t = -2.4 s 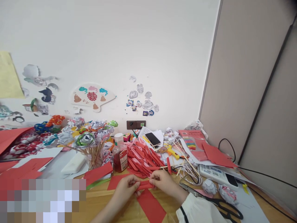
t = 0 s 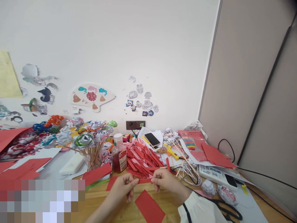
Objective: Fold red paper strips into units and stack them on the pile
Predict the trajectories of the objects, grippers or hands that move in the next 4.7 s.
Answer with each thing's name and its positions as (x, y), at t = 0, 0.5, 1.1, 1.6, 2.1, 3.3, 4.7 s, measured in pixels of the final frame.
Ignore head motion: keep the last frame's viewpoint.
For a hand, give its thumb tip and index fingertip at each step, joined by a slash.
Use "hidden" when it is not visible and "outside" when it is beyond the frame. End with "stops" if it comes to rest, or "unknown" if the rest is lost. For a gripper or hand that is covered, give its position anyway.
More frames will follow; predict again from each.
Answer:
red paper rectangle: (150, 207) (150, 207) (150, 207) (150, 207) (151, 207) (138, 199) (139, 194)
red paper rectangle: (113, 183) (113, 183) (127, 182) (127, 182) (127, 180) (120, 184) (120, 184)
left hand: (140, 178)/(132, 185) (136, 173)/(131, 182) (130, 188)/(129, 184) (127, 188)/(127, 188) (134, 185)/(134, 188) (146, 185)/(144, 190) (147, 191)/(142, 197)
right hand: (151, 179)/(154, 184) (151, 176)/(153, 180) (160, 167)/(158, 165) (151, 180)/(148, 176) (147, 203)/(146, 192) (143, 185)/(145, 179) (144, 180)/(148, 180)

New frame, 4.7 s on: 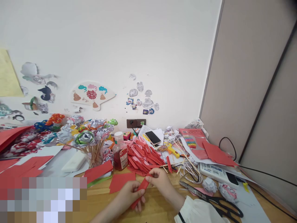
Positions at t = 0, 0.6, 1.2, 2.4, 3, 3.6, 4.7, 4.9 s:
red paper rectangle: (140, 191) (141, 191) (141, 189) (144, 183) (142, 192) (142, 175) (139, 188) (139, 188)
left hand: (148, 189)/(144, 195) (148, 185)/(144, 198) (147, 184)/(146, 195) (145, 196)/(144, 195) (144, 181)/(148, 196) (143, 178)/(142, 185) (143, 184)/(144, 187) (142, 183)/(144, 186)
right hand: (145, 178)/(148, 178) (146, 176)/(149, 178) (143, 185)/(144, 186) (151, 169)/(152, 178) (148, 173)/(149, 183) (147, 174)/(146, 184) (143, 183)/(146, 187) (144, 179)/(147, 188)

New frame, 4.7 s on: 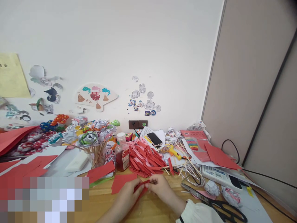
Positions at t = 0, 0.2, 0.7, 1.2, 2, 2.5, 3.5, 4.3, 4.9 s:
red paper rectangle: (141, 189) (141, 189) (141, 192) (139, 196) (138, 194) (140, 196) (147, 204) (153, 203) (148, 203)
right hand: (145, 184)/(148, 189) (146, 181)/(149, 189) (146, 181)/(149, 187) (147, 181)/(150, 189) (144, 185)/(149, 192) (147, 178)/(151, 190) (151, 188)/(154, 191) (145, 187)/(151, 191) (147, 179)/(150, 188)

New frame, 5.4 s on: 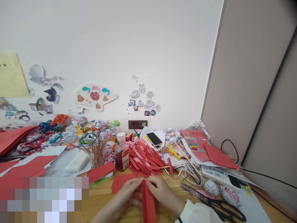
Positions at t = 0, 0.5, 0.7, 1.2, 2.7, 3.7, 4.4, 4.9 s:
red paper rectangle: (148, 203) (147, 208) (148, 207) (148, 205) (146, 202) (142, 175) (145, 176) (145, 176)
left hand: (143, 178)/(146, 185) (145, 181)/(144, 189) (146, 182)/(143, 190) (148, 184)/(143, 191) (144, 180)/(140, 186) (143, 178)/(142, 184) (148, 184)/(145, 188) (149, 186)/(147, 186)
right hand: (148, 183)/(151, 191) (148, 185)/(152, 193) (147, 184)/(152, 192) (147, 184)/(150, 192) (147, 185)/(153, 192) (148, 184)/(143, 182) (147, 185)/(147, 181) (147, 182)/(147, 181)

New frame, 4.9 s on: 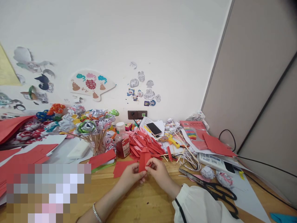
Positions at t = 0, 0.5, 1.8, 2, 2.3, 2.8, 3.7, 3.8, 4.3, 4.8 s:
red paper rectangle: (144, 162) (144, 162) (144, 162) (144, 163) (144, 163) (147, 170) (149, 179) stops
left hand: (149, 171)/(146, 171) (149, 170)/(145, 172) (148, 169)/(145, 173) (149, 170)/(146, 173) (149, 169)/(145, 173) (145, 180)/(145, 180) (146, 168)/(143, 172) (146, 168)/(142, 172) (143, 163)/(143, 171) (146, 166)/(143, 173)

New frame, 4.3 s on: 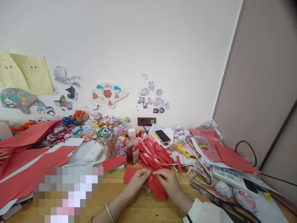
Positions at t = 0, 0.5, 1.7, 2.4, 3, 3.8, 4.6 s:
red paper rectangle: (157, 186) (158, 188) (156, 192) (156, 194) (154, 191) (154, 173) (154, 172)
left hand: (152, 170)/(152, 179) (155, 173)/(152, 181) (153, 174)/(153, 180) (154, 174)/(154, 180) (151, 172)/(150, 179) (151, 169)/(149, 172) (149, 168)/(150, 165)
right hand: (158, 175)/(152, 174) (155, 177)/(153, 178) (155, 176)/(156, 179) (154, 178)/(157, 180) (155, 176)/(155, 180) (160, 171)/(158, 171) (162, 168)/(158, 165)

